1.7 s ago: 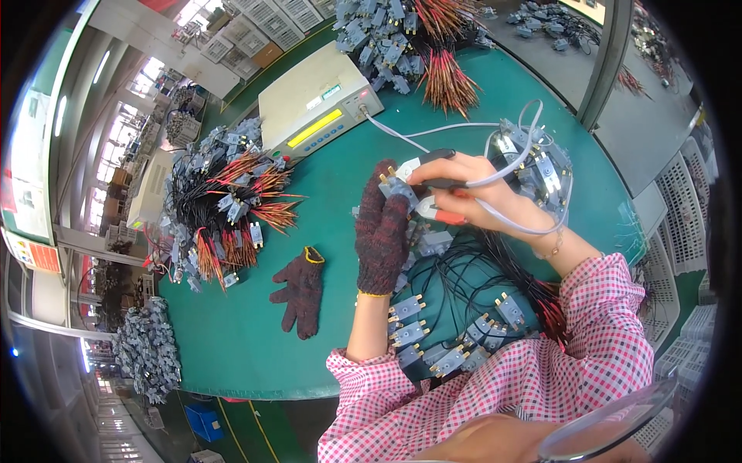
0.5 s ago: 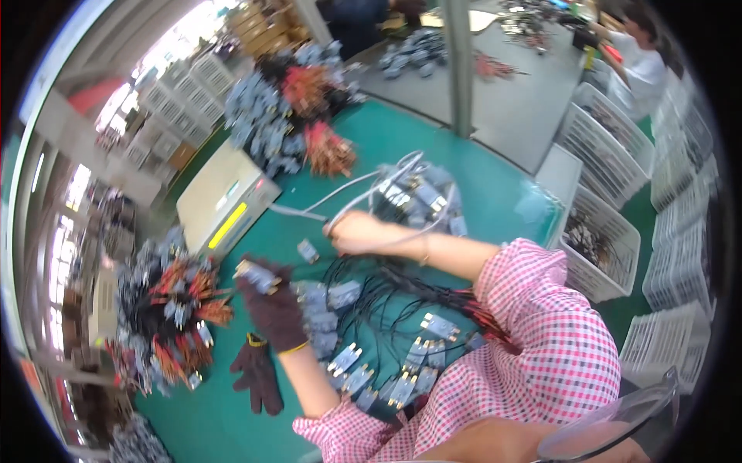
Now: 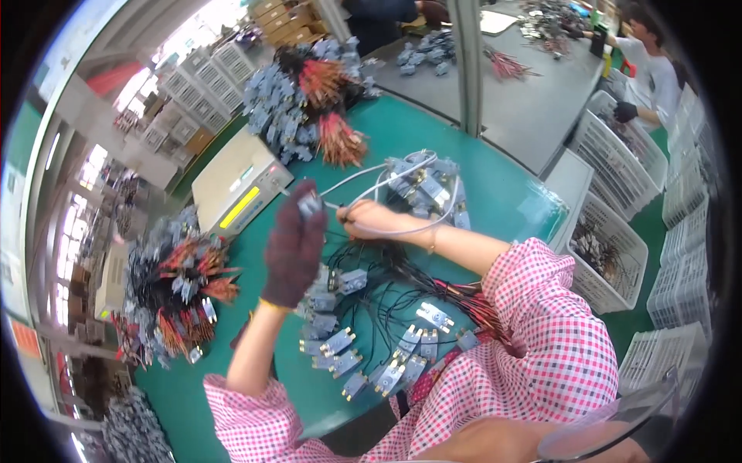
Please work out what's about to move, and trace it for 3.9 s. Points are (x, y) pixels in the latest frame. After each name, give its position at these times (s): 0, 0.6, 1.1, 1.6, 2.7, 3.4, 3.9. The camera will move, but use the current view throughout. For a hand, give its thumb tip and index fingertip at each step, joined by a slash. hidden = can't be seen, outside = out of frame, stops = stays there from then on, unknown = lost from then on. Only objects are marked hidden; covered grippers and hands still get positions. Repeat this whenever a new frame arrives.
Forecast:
pair of red and black test probes: (344, 215) (351, 210) (380, 114) (443, 132) (455, 115) (410, 110) (335, 222)
gray relay with wires: (310, 205) outside outside hidden hidden hidden hidden
gray relay with wires: hidden hidden hidden hidden hidden (293, 161) (312, 268)
right hand: (349, 226)/(347, 223) (354, 210)/(348, 208) (380, 108)/(366, 105) (437, 129)/(427, 134) (454, 113)/(445, 111) (404, 105)/(388, 103) (328, 216)/(311, 209)

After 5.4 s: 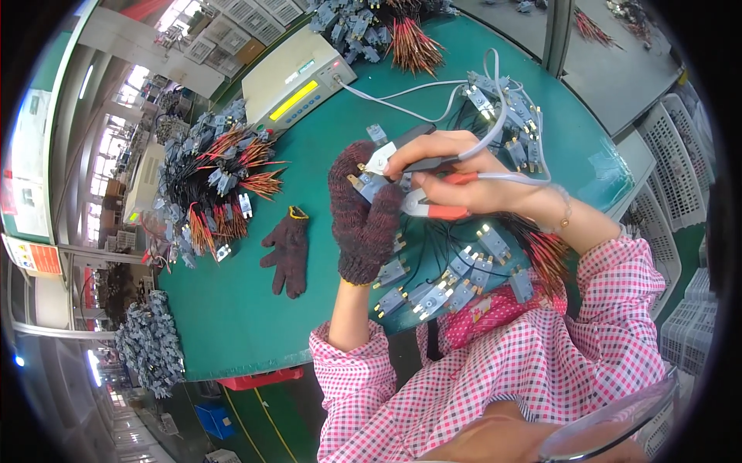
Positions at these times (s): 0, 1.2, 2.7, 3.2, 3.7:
pair of red and black test probes: (415, 179) (414, 186) (413, 180) (584, 153) (590, 175)
gray relay with wires: (372, 186) (385, 203) (388, 208) hidden hidden
left hand: (393, 189)/(359, 147) (356, 182)/(350, 153) (341, 186)/(352, 159) (345, 197)/(342, 196) (505, 119)/(511, 109)
right hand: (420, 179)/(393, 171) (432, 182)/(393, 178) (425, 177)/(398, 178) (595, 165)/(586, 162) (591, 192)/(586, 178)

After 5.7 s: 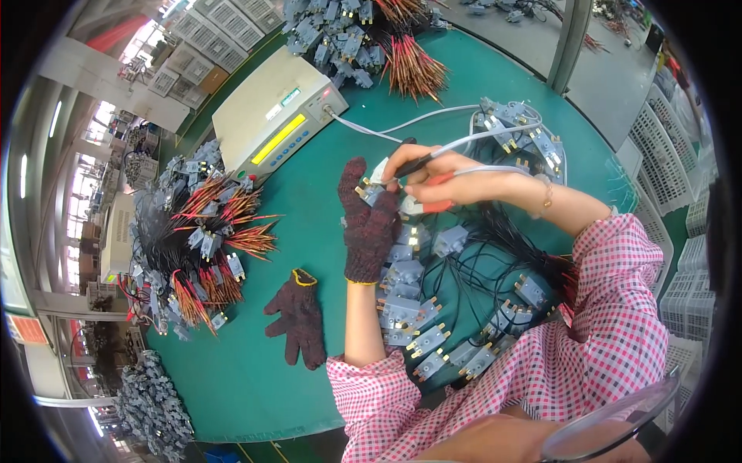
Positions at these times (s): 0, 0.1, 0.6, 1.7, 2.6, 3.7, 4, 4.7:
pair of red and black test probes: (413, 186) (406, 189) (400, 190) (394, 183) (526, 46) (514, 53) (512, 53) (471, 95)
gray relay with wires: (372, 192) (364, 195) (362, 194) (370, 211) hidden hidden hidden hidden
gray relay with wires: hidden hidden hidden hidden hidden hidden (470, 93) (424, 202)
left hand: (391, 191)/(358, 165) (387, 190)/(354, 165) (388, 190)/(365, 168) (379, 205)/(358, 178) (472, 162)/(458, 150) (469, 88)/(467, 85) (452, 111)/(470, 91) (438, 209)/(429, 172)
right hand: (415, 195)/(390, 184) (411, 193)/(386, 187) (399, 194)/(381, 190) (394, 191)/(374, 189) (525, 43)/(510, 29) (513, 47)/(499, 35) (508, 49)/(493, 37) (473, 95)/(452, 86)

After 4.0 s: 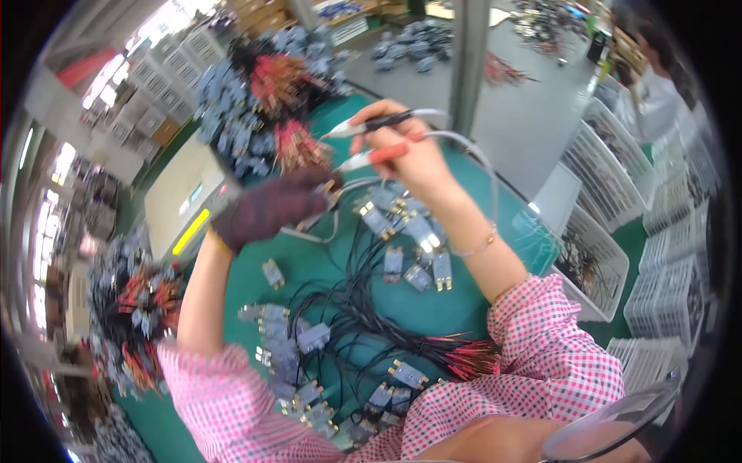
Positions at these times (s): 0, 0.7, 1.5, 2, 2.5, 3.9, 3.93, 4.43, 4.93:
pair of red and black test probes: (371, 140) (327, 197) (320, 273) (318, 277) (319, 267) (426, 111) (424, 111) (392, 133) (400, 135)
gray relay with wires: (328, 194) (277, 314) (277, 279) (274, 283) (283, 284) hidden hidden hidden hidden
left hand: (308, 219)/(329, 191) (290, 319)/(283, 285) (285, 278)/(256, 241) (289, 282)/(249, 250) (297, 284)/(259, 252) (390, 227)/(386, 208) (390, 229)/(386, 210) (362, 219)/(364, 207) (337, 276)/(346, 252)
right hand: (366, 136)/(348, 127) (327, 198)/(308, 190) (321, 270)/(292, 261) (328, 271)/(295, 273) (323, 263)/(299, 261) (427, 104)/(411, 87) (425, 105)/(411, 87) (399, 125)/(378, 107) (397, 129)/(375, 114)

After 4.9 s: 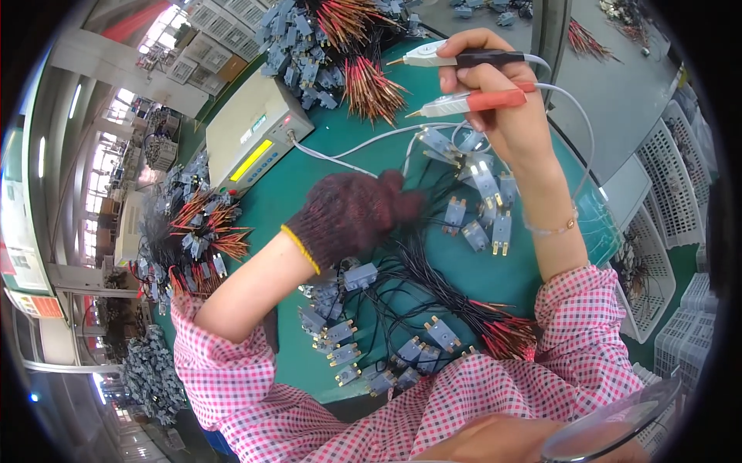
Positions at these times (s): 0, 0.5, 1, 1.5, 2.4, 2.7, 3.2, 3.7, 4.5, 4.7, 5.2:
pair of red and black test probes: (466, 80) (430, 107) (371, 192) (381, 172) (382, 185) (377, 195) stops
gray relay with wires: hidden (340, 207) (340, 189) (344, 190) (338, 204) (350, 206) stops
left hand: (387, 219)/(400, 196) (344, 220)/(360, 182) (350, 191)/(353, 168) (357, 195)/(347, 168) (333, 192)/(348, 168) (323, 192)/(345, 171) (321, 192)/(352, 174) (343, 196)/(351, 172) stops
right hand: (463, 73)/(439, 55) (430, 93)/(407, 84) (363, 188)/(355, 182) (382, 166)/(368, 157) (371, 184)/(356, 175) (367, 194)/(353, 186) (375, 193)/(353, 190) (381, 189)/(358, 187) (373, 194)/(355, 184) (378, 189)/(355, 182) (372, 192)/(353, 184)

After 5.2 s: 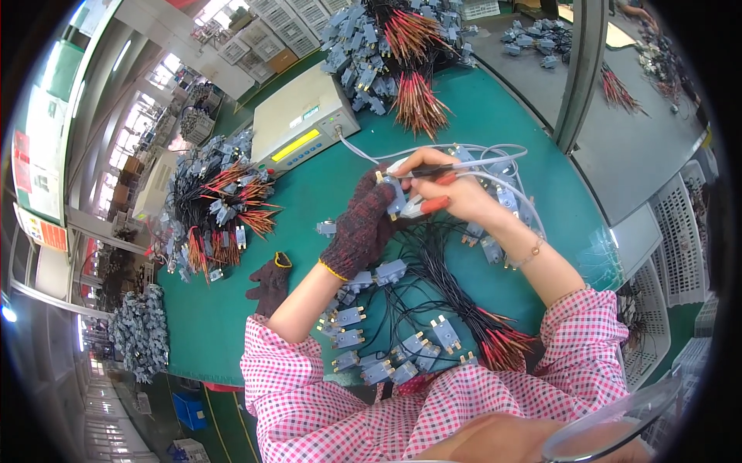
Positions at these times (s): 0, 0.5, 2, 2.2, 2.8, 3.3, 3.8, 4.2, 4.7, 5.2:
pair of red and black test probes: (423, 189) (518, 104) (418, 205) (419, 211) (419, 208) (421, 208) (419, 209) (422, 207) (424, 210) (551, 103)
gray relay with wires: hidden hidden (352, 204) (353, 199) (361, 201) (380, 206) (381, 208) (390, 212) (383, 224) hidden
left hand: (389, 184)/(395, 166) (377, 247)/(380, 245) (375, 212)/(363, 176) (374, 199)/(356, 166) (379, 199)/(352, 161) (363, 196)/(359, 161) (361, 199)/(362, 162) (366, 192)/(367, 161) (356, 204)/(360, 175) (336, 183)/(339, 169)
right hand: (414, 185)/(400, 176) (514, 96)/(495, 76) (416, 197)/(398, 182) (415, 203)/(397, 193) (414, 200)/(398, 192) (418, 201)/(398, 192) (426, 203)/(401, 197) (426, 204)/(401, 193) (423, 200)/(409, 193) (550, 93)/(540, 68)

